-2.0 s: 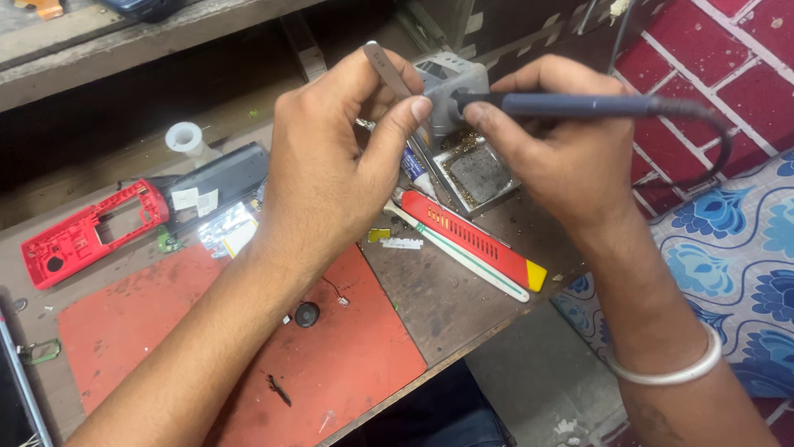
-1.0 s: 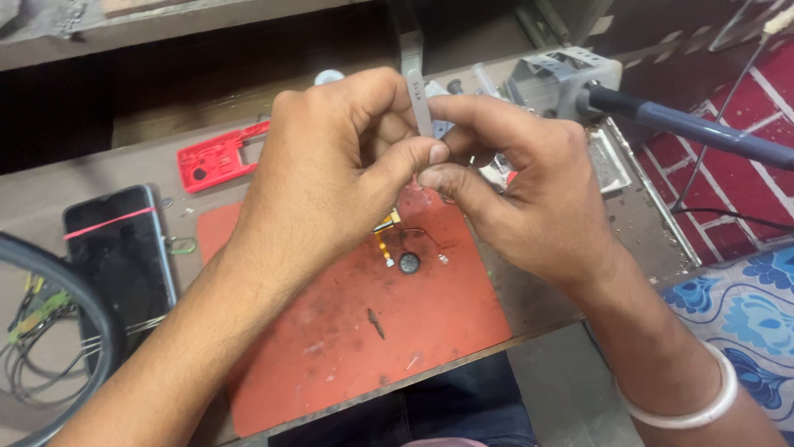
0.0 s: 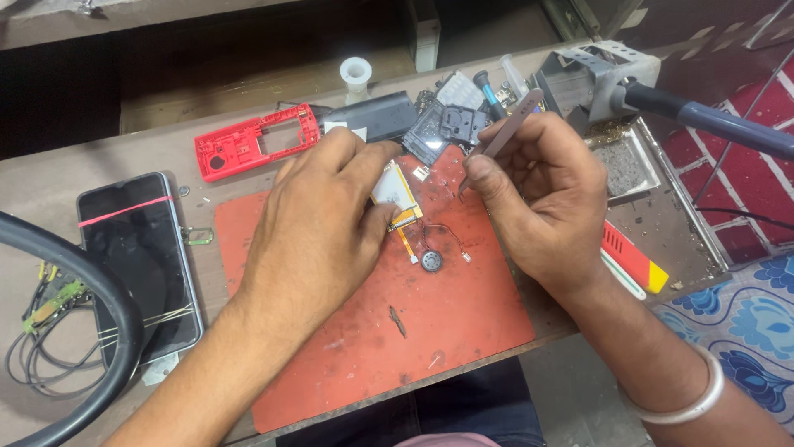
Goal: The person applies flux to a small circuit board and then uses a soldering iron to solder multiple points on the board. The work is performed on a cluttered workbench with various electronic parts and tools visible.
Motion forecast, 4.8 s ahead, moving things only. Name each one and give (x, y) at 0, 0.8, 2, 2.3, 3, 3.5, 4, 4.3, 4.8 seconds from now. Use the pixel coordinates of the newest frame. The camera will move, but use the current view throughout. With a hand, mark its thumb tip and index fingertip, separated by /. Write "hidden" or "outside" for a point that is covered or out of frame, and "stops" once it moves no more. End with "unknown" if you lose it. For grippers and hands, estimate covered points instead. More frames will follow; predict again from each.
metal tweezers: (500, 139) (516, 134) (509, 157) (496, 170) (464, 190) (461, 198) (495, 183) (499, 183) (490, 196)
phone circuit board with small screen: (392, 189) (401, 215) (425, 194) (429, 213) (402, 213) (401, 217) (399, 226) (392, 226) (407, 224)
flux syringe: (515, 81) (515, 81) (515, 81) (515, 81) (515, 81) (515, 81) (515, 81) (515, 81) (540, 109)
left hand: (387, 213)/(389, 151) (366, 230)/(417, 193) (439, 228)/(406, 178) (415, 198)/(405, 147) (358, 224)/(355, 197) (390, 249)/(405, 174) (400, 250)/(399, 188) (389, 251)/(388, 190) (415, 198)/(403, 168)
right hand: (473, 165)/(485, 143) (484, 161)/(499, 141) (450, 189)/(458, 131) (450, 202)/(454, 112) (434, 206)/(434, 198) (434, 244)/(409, 170) (457, 189)/(449, 159) (497, 193)/(487, 178) (532, 138)/(538, 110)

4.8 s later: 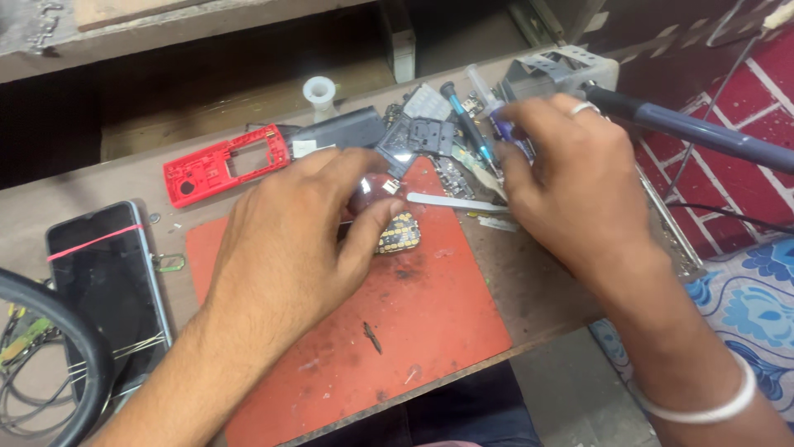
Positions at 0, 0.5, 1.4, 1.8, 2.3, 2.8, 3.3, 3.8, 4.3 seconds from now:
phone circuit board with small screen: (382, 235) (371, 239) (368, 243) stops
flux syringe: (499, 117) (503, 108) (468, 142) (457, 155) (455, 162) (454, 163) (448, 169) stops
left hand: (386, 209)/(374, 179) (361, 218)/(368, 188) (373, 264)/(347, 212) (371, 266)/(349, 214) stops
right hand: (502, 142)/(506, 114) (495, 124)/(516, 51) (452, 174)/(559, 60) (447, 189)/(543, 89) (444, 193)/(533, 97) (443, 197)/(536, 101) (435, 202)/(524, 108) stops

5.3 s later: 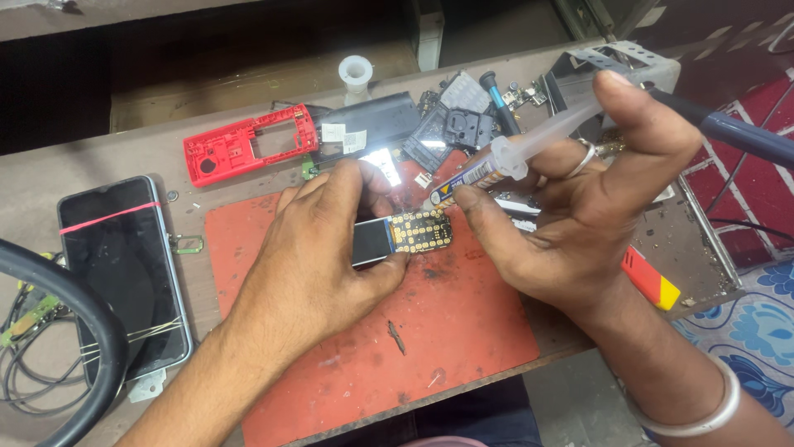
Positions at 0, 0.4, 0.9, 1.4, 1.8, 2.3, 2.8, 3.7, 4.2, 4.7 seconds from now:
blue soldering iron: (729, 130) (729, 130) (729, 130) (729, 130) (729, 130) (729, 130) (729, 130) (759, 147) outside (785, 210)
phone circuit board with small screen: (397, 235) (396, 234) (396, 234) (393, 232) (393, 231) (389, 228) (389, 221) (344, 223) stops
flux syringe: (504, 159) (504, 158) (497, 161) (493, 162) (507, 156) (556, 79) (489, 129) (455, 112) stops
left hand: (396, 258)/(378, 200) (397, 259)/(380, 201) (395, 257)/(378, 198) (393, 256)/(375, 198) (393, 254)/(373, 202) (395, 252)/(370, 197) (405, 248)/(393, 178) (565, 150)/(593, 110) (609, 125)/(647, 75) (630, 92)/(648, 81)
right hand: (476, 191)/(600, 97) (475, 190)/(600, 103) (469, 194)/(594, 99) (468, 194)/(591, 95) (478, 187)/(609, 90) (545, 128)/(605, 43) (506, 143)/(505, 100) (670, 121)/(689, 99) (743, 170)/(728, 159) (674, 173)/(687, 148)

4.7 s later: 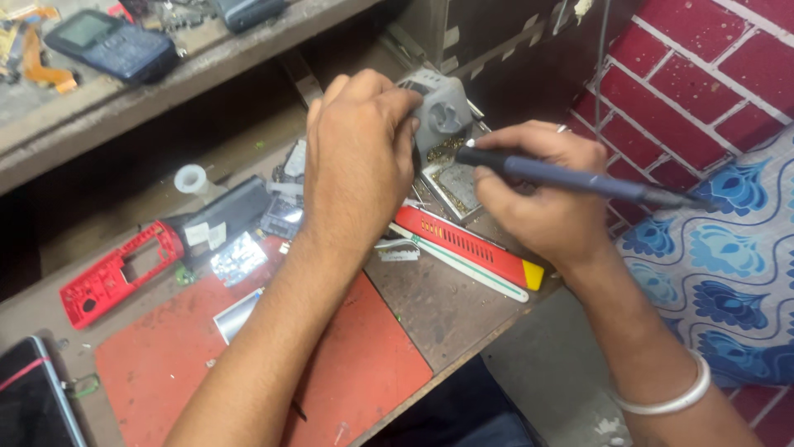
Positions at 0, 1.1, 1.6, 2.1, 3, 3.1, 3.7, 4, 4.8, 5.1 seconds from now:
blue soldering iron: (552, 175) (539, 170) (547, 171) (549, 175) (530, 184) (535, 180) (546, 180) (558, 195) (527, 185) (534, 187)
right hand: (481, 166)/(481, 141) (475, 151)/(480, 129) (473, 165)/(469, 146) (482, 152)/(485, 129) (479, 161)/(482, 142) (471, 174)/(470, 151) (481, 162)/(482, 138) (493, 162)/(495, 142) (474, 163)/(479, 139) (480, 164)/(480, 145)

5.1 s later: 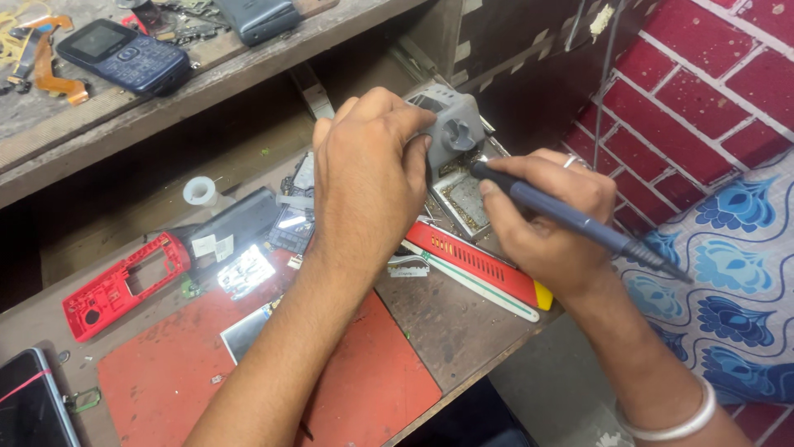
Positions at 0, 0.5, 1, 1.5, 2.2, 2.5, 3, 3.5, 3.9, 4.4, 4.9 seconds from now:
blue soldering iron: (550, 207) (558, 195) (578, 201) (575, 203) (576, 203) (576, 203) (577, 204) (577, 204) (578, 204) stops
right hand: (493, 181)/(494, 163) (498, 177)/(500, 156) (507, 180)/(507, 159) (504, 182)/(508, 162) (507, 179)/(510, 164) stops

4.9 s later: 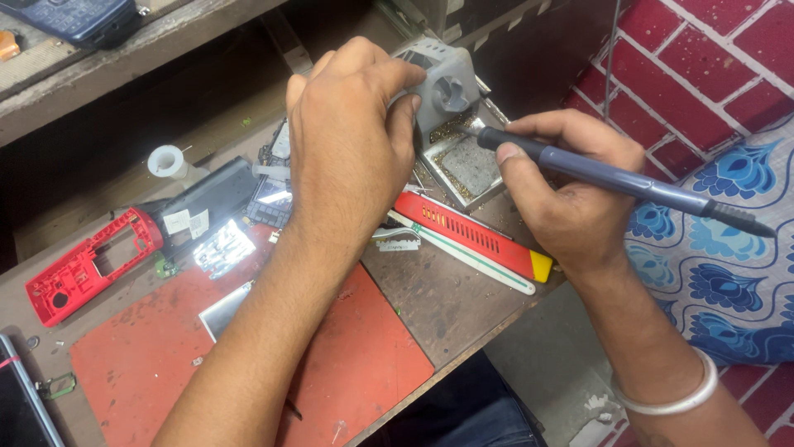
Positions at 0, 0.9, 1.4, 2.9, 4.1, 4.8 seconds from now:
blue soldering iron: (589, 170) (597, 155) (593, 159) (563, 154) (547, 155) (550, 157)
right hand: (512, 145)/(515, 131) (520, 128)/(516, 134) (523, 126)/(511, 123) (492, 139)/(501, 117) (481, 138)/(486, 112) (481, 142)/(484, 116)

